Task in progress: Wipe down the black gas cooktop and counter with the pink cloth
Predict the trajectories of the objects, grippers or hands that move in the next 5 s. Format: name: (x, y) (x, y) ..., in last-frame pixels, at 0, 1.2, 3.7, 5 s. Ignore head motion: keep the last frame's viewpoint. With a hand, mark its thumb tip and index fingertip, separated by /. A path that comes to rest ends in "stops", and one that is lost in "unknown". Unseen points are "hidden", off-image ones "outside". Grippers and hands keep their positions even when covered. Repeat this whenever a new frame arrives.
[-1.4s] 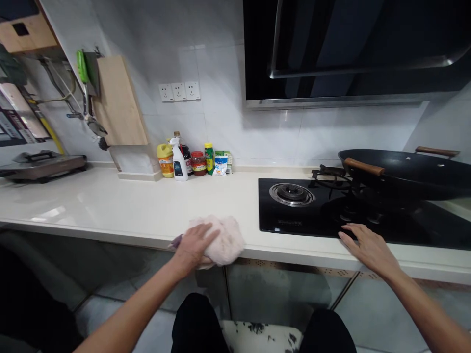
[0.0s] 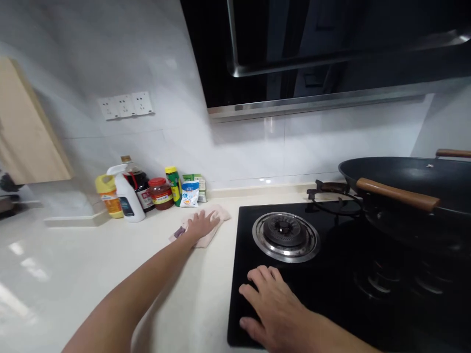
pink cloth: (202, 226) outside hidden (252, 252)
left hand: (219, 219)/(214, 213) outside/(205, 331) unknown
right hand: (242, 324)/(240, 300) (257, 263)/(258, 278) (300, 232)/(301, 250) (292, 232)/(295, 249)

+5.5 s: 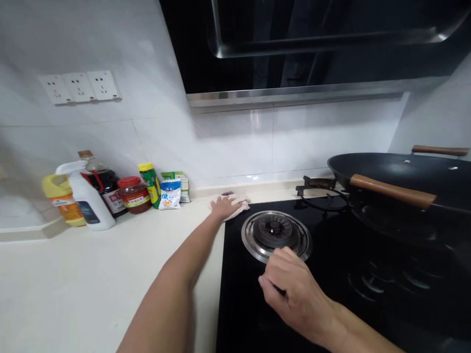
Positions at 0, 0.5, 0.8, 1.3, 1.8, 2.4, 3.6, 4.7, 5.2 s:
pink cloth: (231, 205) (203, 213) (196, 249) outside (147, 239) (201, 255) (236, 258) (297, 206) (296, 232)
left hand: (241, 204)/(236, 199) (214, 213)/(211, 204) (209, 254)/(207, 236) outside/(136, 351) (168, 236)/(160, 227) (216, 267)/(215, 245) (252, 254)/(248, 237) (319, 214)/(309, 204) unknown
right hand: (262, 275)/(276, 297) (261, 277)/(274, 296) (260, 271)/(274, 290) (260, 278)/(275, 296) (254, 279)/(269, 296) (272, 251)/(284, 266) (339, 210)/(324, 224) (279, 238)/(290, 255) (313, 218)/(315, 239)

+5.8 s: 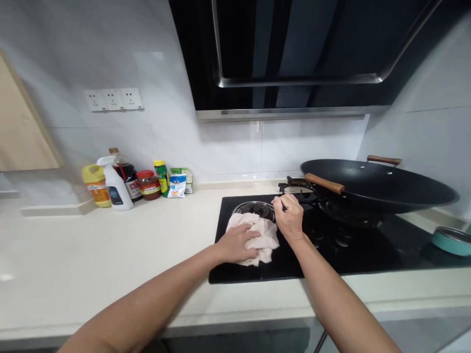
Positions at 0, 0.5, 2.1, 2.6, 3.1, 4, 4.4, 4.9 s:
pink cloth: (252, 238) (234, 215) hidden hidden (280, 249) (189, 306) (179, 307) (354, 288)
left hand: (259, 256)/(261, 235) (236, 220)/(239, 217) unknown
right hand: (277, 198)/(274, 209) (272, 201)/(268, 211) (264, 201)/(266, 214) (261, 204)/(264, 215) (268, 204)/(267, 215) (144, 349)/(164, 276) (157, 346)/(174, 293) (344, 284)/(346, 273)

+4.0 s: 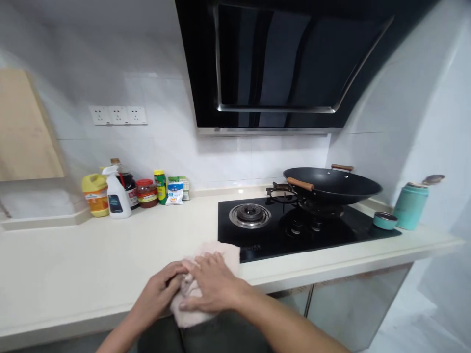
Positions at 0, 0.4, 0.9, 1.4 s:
pink cloth: (206, 280) (199, 282) (325, 257) hidden
left hand: (183, 274)/(191, 269) (148, 265)/(149, 266) (135, 273)/(139, 273) (124, 267)/(121, 268)
right hand: (177, 310)/(183, 260) (186, 307)/(192, 273) (318, 255)/(320, 248) unknown

